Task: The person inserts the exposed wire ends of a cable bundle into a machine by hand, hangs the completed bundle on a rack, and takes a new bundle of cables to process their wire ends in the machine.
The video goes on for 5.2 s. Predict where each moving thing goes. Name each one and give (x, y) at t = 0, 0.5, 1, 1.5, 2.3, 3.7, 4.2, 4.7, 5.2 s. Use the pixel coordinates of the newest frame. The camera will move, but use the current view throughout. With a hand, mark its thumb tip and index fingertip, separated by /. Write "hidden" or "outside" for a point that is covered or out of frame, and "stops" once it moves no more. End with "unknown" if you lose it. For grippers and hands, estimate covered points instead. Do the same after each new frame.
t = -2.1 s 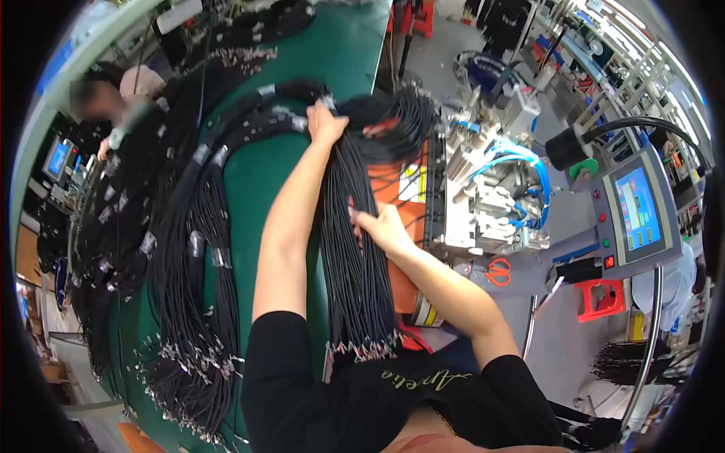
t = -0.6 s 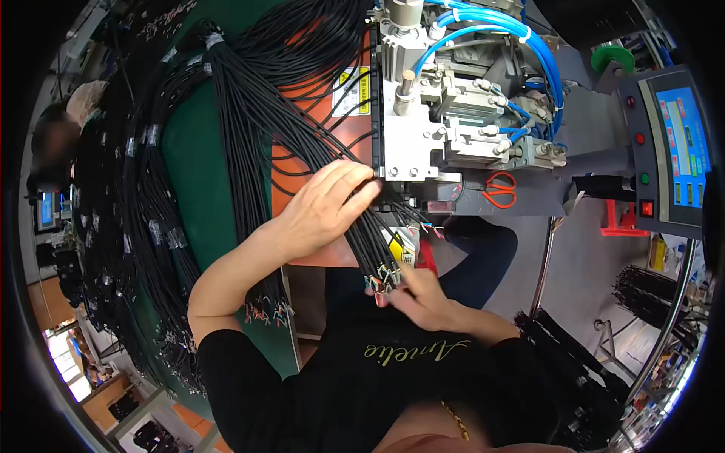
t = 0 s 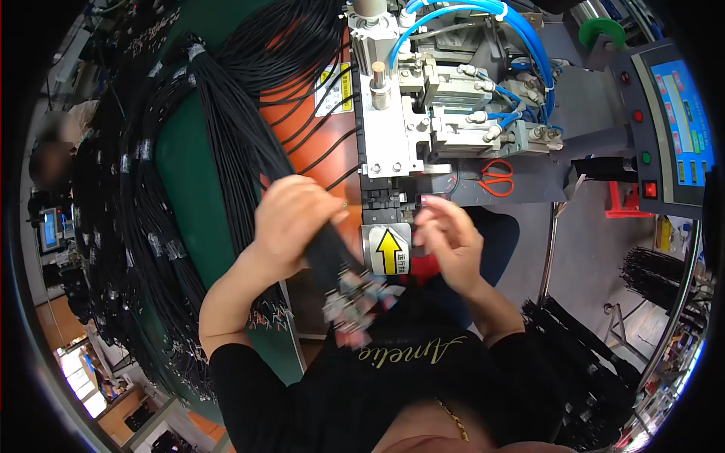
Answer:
bundle of black cables with colored wire ends: (263, 153) (284, 145) (285, 148) (287, 145) (288, 145) (285, 147) stops
left hand: (339, 220)/(336, 199) (388, 228)/(386, 201) (390, 230)/(386, 203) (383, 222)/(390, 201) (392, 231)/(387, 210) (383, 228)/(388, 209) (380, 222)/(395, 199) stops
right hand: (427, 228)/(423, 204) (420, 214)/(414, 198) (413, 203)/(406, 196) (397, 223)/(401, 190) (409, 208)/(402, 197) (407, 208)/(411, 206) (410, 201)/(413, 196) (413, 204)/(415, 199) (416, 198)/(413, 192)

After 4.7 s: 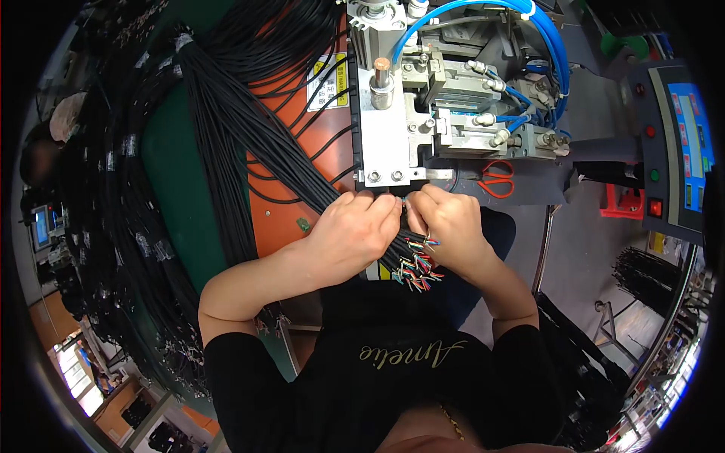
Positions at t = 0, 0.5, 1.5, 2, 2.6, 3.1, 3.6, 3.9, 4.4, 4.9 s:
left hand: (382, 225)/(392, 206) (380, 227)/(395, 205) (382, 240)/(395, 214) (382, 237)/(389, 215) (379, 236)/(385, 217) (378, 242)/(384, 226) (377, 237)/(383, 213) (374, 228)/(390, 201) (381, 230)/(395, 207) (380, 228)/(394, 203)
right hand: (412, 208)/(414, 203) (415, 203)/(412, 197) (417, 214)/(404, 207) (402, 229)/(402, 196) (413, 218)/(397, 207) (401, 214)/(404, 209) (403, 215)/(408, 212) (410, 207)/(414, 207) (410, 209)/(412, 202) (410, 201)/(413, 196)

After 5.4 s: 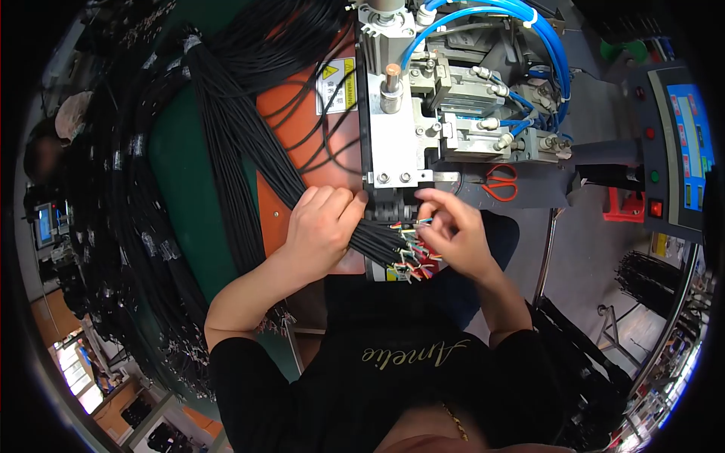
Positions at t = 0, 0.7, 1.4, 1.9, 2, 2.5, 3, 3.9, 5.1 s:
bundle of black cables with colored wire ends: (263, 152) (275, 149) (278, 148) (278, 147) (277, 146) (278, 149) (276, 151) (277, 151) (259, 147)
left hand: (350, 218)/(360, 199) (390, 231)/(393, 212) (393, 234)/(393, 218) (393, 237)/(394, 219) (393, 238)/(394, 218) (383, 238)/(393, 209) (386, 231)/(403, 207) (391, 229)/(401, 208) (343, 221)/(353, 195)
right hand: (423, 219)/(419, 209) (420, 207)/(409, 204) (401, 234)/(403, 203) (427, 207)/(406, 205) (425, 208)/(405, 206) (412, 215)/(420, 214) (415, 209)/(417, 205) stops

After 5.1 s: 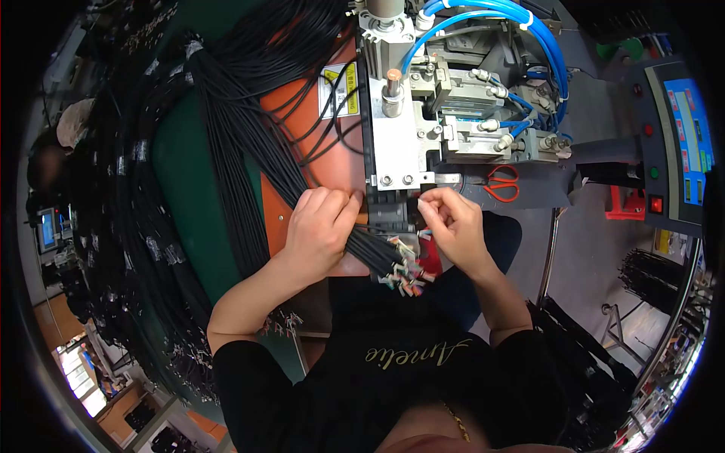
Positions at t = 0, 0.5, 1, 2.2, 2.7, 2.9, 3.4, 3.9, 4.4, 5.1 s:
left hand: (347, 224)/(357, 198) (381, 253)/(397, 219) (389, 245)/(390, 222) (384, 236)/(402, 209) (389, 235)/(406, 209) (389, 232)/(406, 207) (356, 224)/(368, 201) (378, 245)/(379, 218) (386, 245)/(392, 221) (381, 235)/(380, 234)
right hand: (422, 211)/(423, 206) (420, 220)/(411, 208) (410, 228)/(404, 202) (418, 213)/(422, 211) (419, 212)/(423, 204) (420, 206)/(422, 202) (419, 213)/(418, 201) (413, 219)/(402, 212) (401, 222)/(403, 207) (405, 227)/(392, 217)

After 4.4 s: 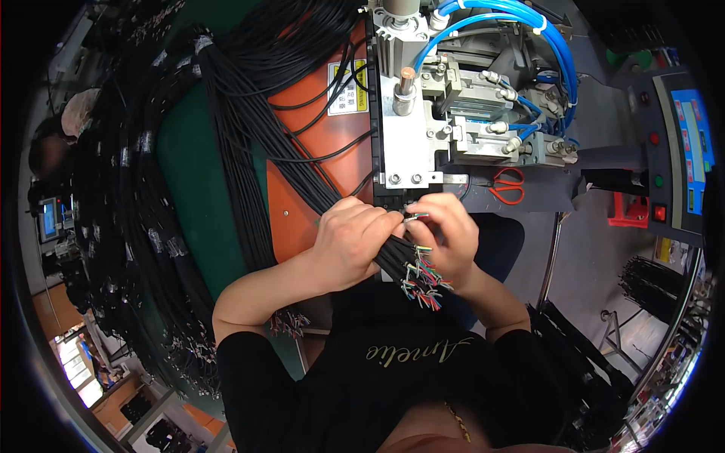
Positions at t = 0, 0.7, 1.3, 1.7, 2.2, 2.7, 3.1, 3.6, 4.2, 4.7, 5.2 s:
left hand: (392, 243)/(399, 220) (388, 234)/(387, 232) (388, 240)/(414, 207) (390, 238)/(417, 210) (399, 230)/(414, 206) (398, 230)/(411, 208) (360, 223)/(374, 200) (389, 235)/(404, 212) (403, 226)/(403, 208) (392, 236)/(405, 210) (403, 236)/(404, 218)
right hand: (408, 221)/(411, 206) (412, 227)/(399, 216) (424, 215)/(430, 213) (424, 213)/(427, 208) (427, 213)/(429, 207) (430, 204)/(430, 199) (427, 211)/(429, 204) (422, 226)/(413, 214) (430, 198)/(419, 203) (423, 203)/(416, 203) (419, 219)/(413, 202)

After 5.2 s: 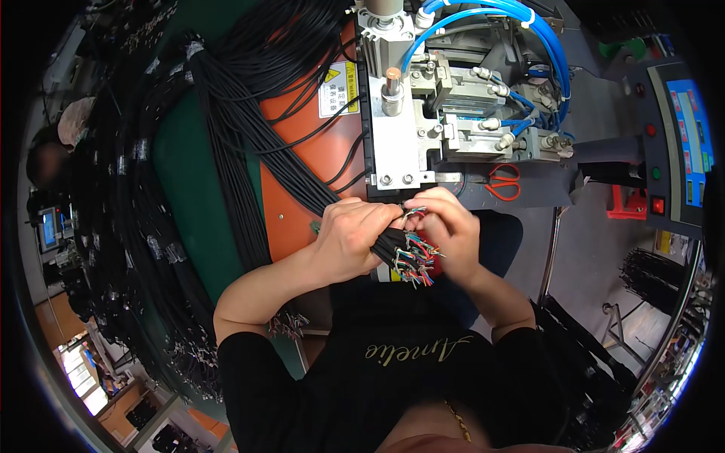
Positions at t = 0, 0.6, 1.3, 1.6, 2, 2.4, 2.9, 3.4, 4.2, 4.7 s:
left hand: (397, 237)/(397, 218) (379, 240)/(392, 223) (383, 241)/(405, 207) (388, 235)/(408, 209) (394, 231)/(403, 212) (391, 232)/(408, 207) (356, 221)/(370, 200) (391, 232)/(394, 207) (398, 232)/(399, 213) (390, 236)/(401, 212)
right hand: (413, 219)/(406, 202) (415, 217)/(409, 209) (419, 214)/(423, 211) (419, 210)/(422, 205) (420, 214)/(424, 207) (420, 204)/(421, 196) (421, 211)/(422, 202) (419, 212)/(410, 204) (420, 214)/(409, 195) (417, 212)/(419, 207)

